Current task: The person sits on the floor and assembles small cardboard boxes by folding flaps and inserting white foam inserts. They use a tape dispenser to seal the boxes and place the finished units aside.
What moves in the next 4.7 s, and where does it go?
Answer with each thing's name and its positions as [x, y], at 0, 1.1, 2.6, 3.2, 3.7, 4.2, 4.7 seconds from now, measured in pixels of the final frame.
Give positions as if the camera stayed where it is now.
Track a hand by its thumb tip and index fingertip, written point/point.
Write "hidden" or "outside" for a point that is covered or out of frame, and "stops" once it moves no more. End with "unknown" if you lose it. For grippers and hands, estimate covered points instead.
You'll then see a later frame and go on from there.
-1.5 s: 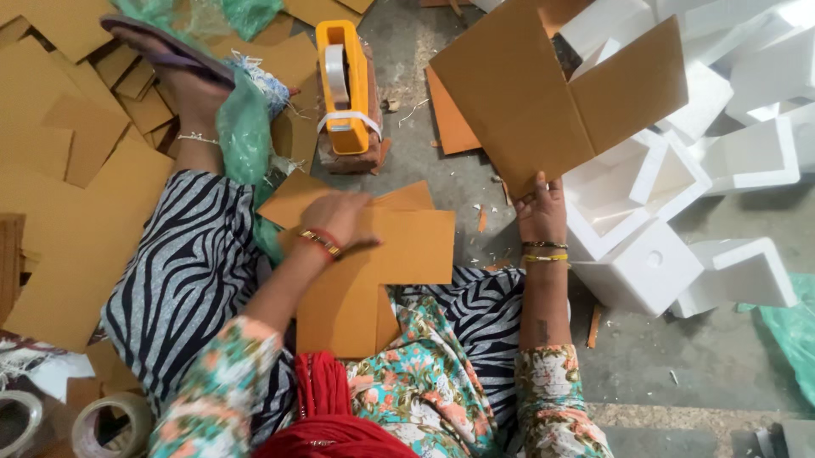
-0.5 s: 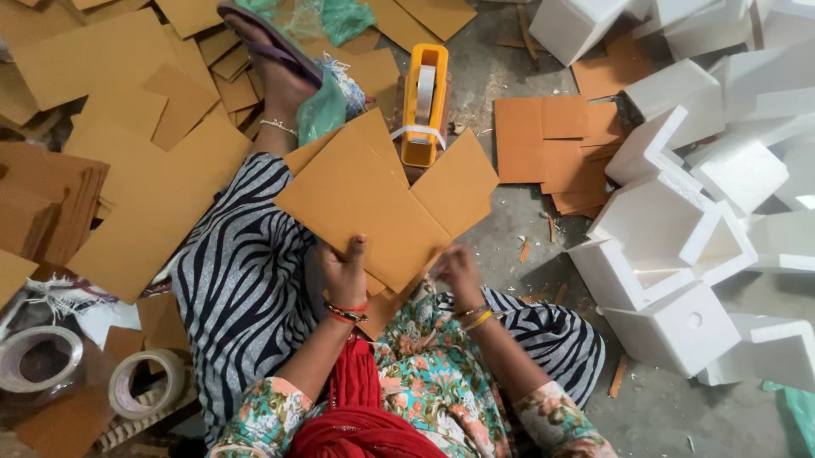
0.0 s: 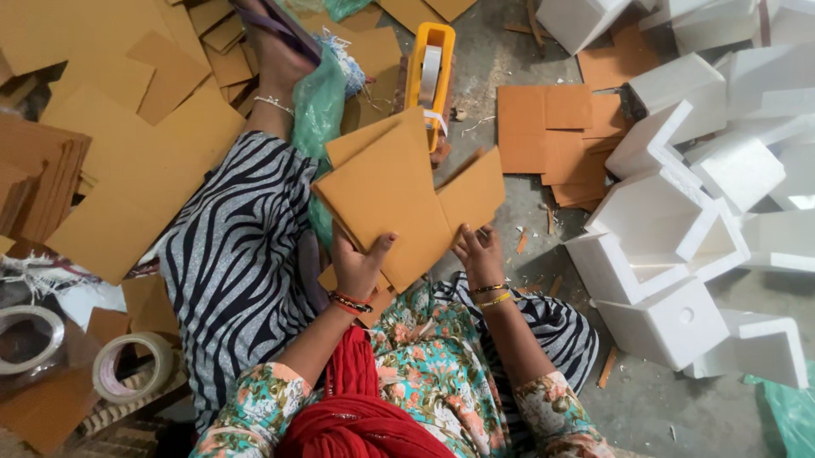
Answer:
stack of L-shaped cardboard sheets: [405, 207] [547, 181] [473, 215] [454, 280] [491, 227] [458, 239] [448, 229]
L-shaped orange-brown cardboard sheet: [369, 303] [370, 208] [352, 240] [402, 233] [491, 208] [459, 239] [447, 228]
left hand: [390, 236]/[361, 209] [328, 213]/[336, 198] [450, 249]/[444, 239] [367, 295]/[370, 273] [385, 252]/[391, 216] [386, 204]/[391, 176] [393, 202]/[388, 185]
right hand: [469, 230]/[475, 223] [588, 219]/[568, 200] [527, 220]/[526, 205] [485, 243]/[479, 232] [529, 216]/[552, 196] [495, 236]/[492, 214] [473, 241]/[477, 229]

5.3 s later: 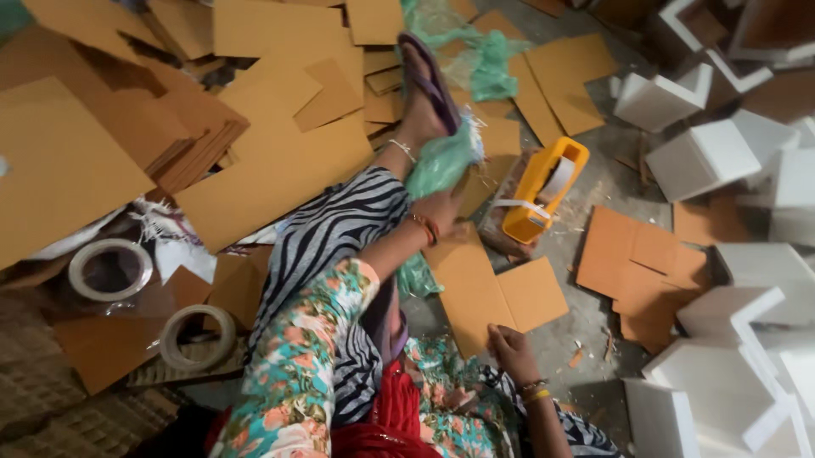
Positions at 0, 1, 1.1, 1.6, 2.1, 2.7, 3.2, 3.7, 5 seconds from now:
bunch of tan L-shaped cardboard sheets: [283, 146] [319, 119] [319, 115] [322, 78] [335, 164] [350, 271] [363, 306] [369, 299] [369, 299]
left hand: [460, 229]/[456, 208] [305, 128]/[246, 122] [315, 118]/[268, 124] [301, 107]/[253, 88] unknown
right hand: [488, 326]/[485, 343] [470, 335]/[470, 333] [471, 334]/[472, 335] [468, 338]/[471, 334] [470, 342]/[470, 335] [472, 342]/[470, 337] [490, 339]/[481, 328] [662, 372]/[661, 356] [617, 355]/[607, 342]

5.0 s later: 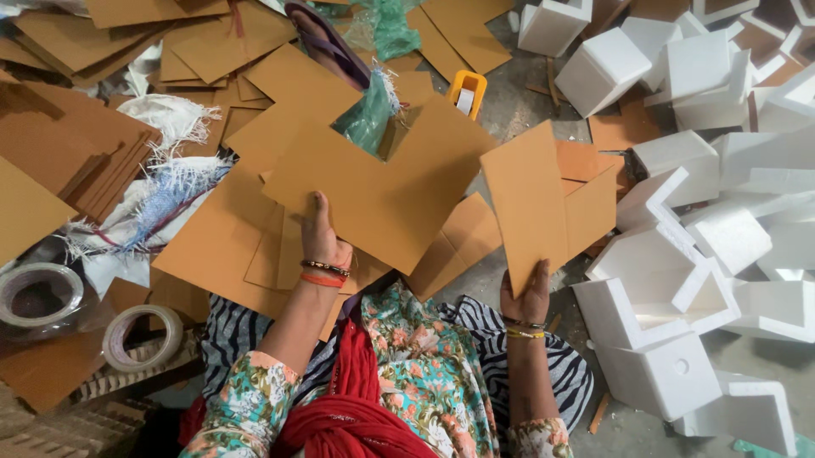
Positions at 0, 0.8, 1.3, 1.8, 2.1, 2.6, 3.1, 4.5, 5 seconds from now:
bunch of tan L-shaped cardboard sheets: [261, 242] [261, 242] [261, 242] [331, 189] [94, 165] [104, 170] [106, 192] [33, 184] [191, 238]
left hand: [315, 195]/[326, 182] [365, 237]/[381, 236] [353, 239]/[382, 228] [288, 212]/[311, 195] [53, 243]/[77, 192] [58, 252]/[86, 214] [43, 247]/[74, 216] outside [149, 266]/[163, 241]
right hand: [548, 263]/[538, 254] [442, 282]/[475, 250] [496, 258]/[534, 251] [483, 262]/[484, 260] [398, 250]/[398, 250] [389, 246]/[388, 202] [484, 205]/[479, 188] [375, 208]/[383, 191] [546, 230]/[547, 221]

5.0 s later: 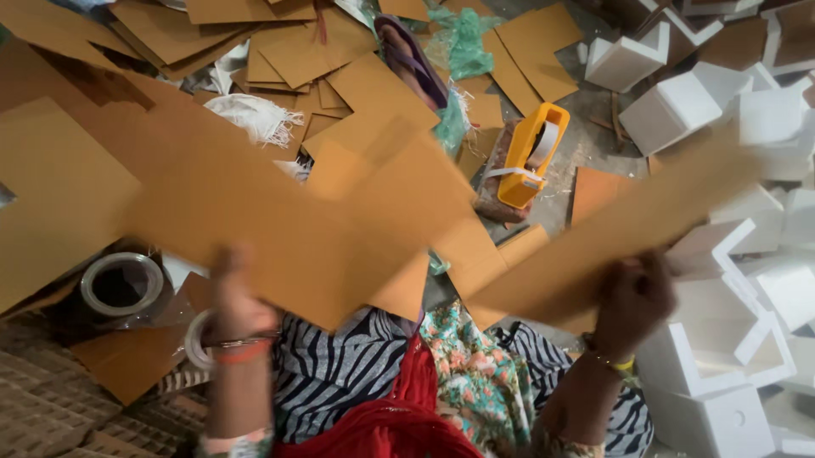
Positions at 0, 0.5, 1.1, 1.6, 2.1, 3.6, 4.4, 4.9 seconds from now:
bunch of tan L-shaped cardboard sheets: [299, 235] [301, 243] [178, 220] [404, 270] [462, 276] [554, 302] [505, 257] [522, 240]
left hand: [238, 255]/[245, 231] [272, 269]/[275, 256] [101, 270]/[117, 235] [361, 248]/[391, 217] [426, 236]/[432, 214] [474, 282]/[488, 287] [431, 226]/[418, 210] [406, 173]/[392, 157]
right hand: [620, 262]/[622, 253] [472, 219]/[483, 205] [427, 296]/[425, 268] [519, 272]/[519, 268] [627, 224]/[633, 175] [547, 307]/[554, 294] [530, 273]/[533, 270] [537, 275]/[541, 279]

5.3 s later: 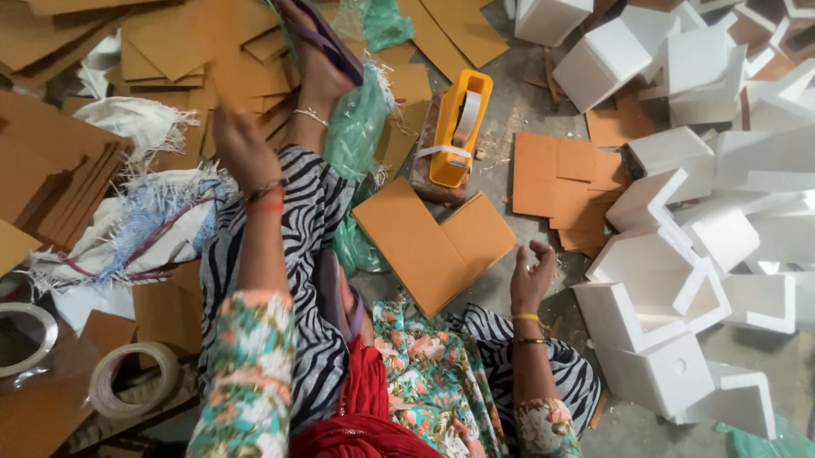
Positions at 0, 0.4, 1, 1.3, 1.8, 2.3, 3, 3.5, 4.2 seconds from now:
L-shaped tan cardboard sheet: [227, 57] [383, 182] [322, 270] [405, 275] [439, 250] [432, 241] stops
bunch of orange cardboard cutouts: hidden hidden hidden hidden hidden hidden [183, 36] [183, 36] outside
left hand: [249, 122]/[238, 99] [389, 243]/[395, 237] [387, 253]/[408, 263] [422, 281]/[443, 296] [374, 246]/[365, 242] [383, 235]/[382, 234] [268, 161]/[244, 102] [276, 108]/[261, 78] [63, 22]/outside
right hand: [520, 249]/[529, 247] [446, 263]/[454, 235] [512, 271]/[497, 248] [478, 252]/[476, 240] [493, 241]/[501, 231] [443, 255]/[454, 234] [416, 252]/[421, 235] [408, 243]/[413, 227] [398, 254]/[405, 237]

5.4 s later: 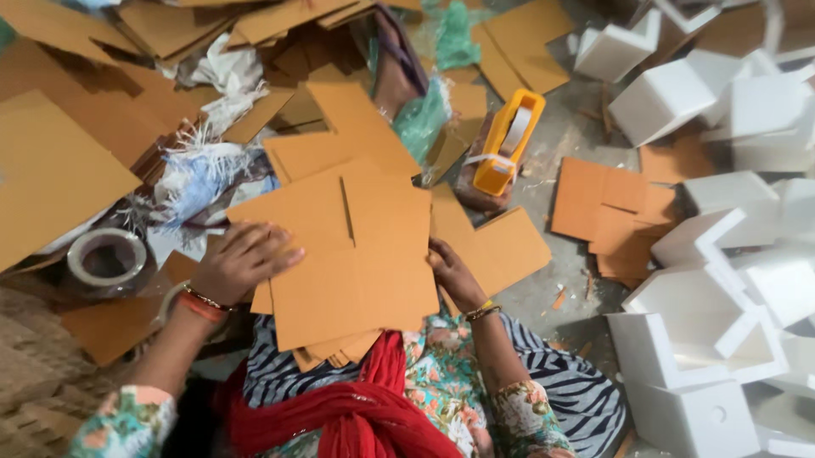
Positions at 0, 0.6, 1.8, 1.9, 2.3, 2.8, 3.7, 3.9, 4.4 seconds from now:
bunch of orange cardboard cutouts: [344, 248] [345, 252] [348, 272] stops
small stack of orange L-shaped cardboard sheets: [363, 274] [370, 284] [582, 215] [617, 231] [477, 205] [561, 210] [486, 239] [491, 235] [538, 247]
left hand: [269, 256]/[295, 244] [302, 264]/[285, 235] [328, 195]/[312, 175] [268, 145]/[267, 159] [420, 290]/[429, 285] [337, 171]/[307, 142] [373, 196]/[381, 166] [414, 210]/[423, 183] [457, 232]/[461, 206]
right hand: [434, 254]/[424, 235] [404, 267]/[425, 241] [598, 240]/[573, 216] [607, 239]/[582, 214] [526, 227]/[504, 211] [597, 238]/[572, 218] [536, 234]/[546, 216] [543, 232]/[567, 214] [546, 274]/[560, 261]

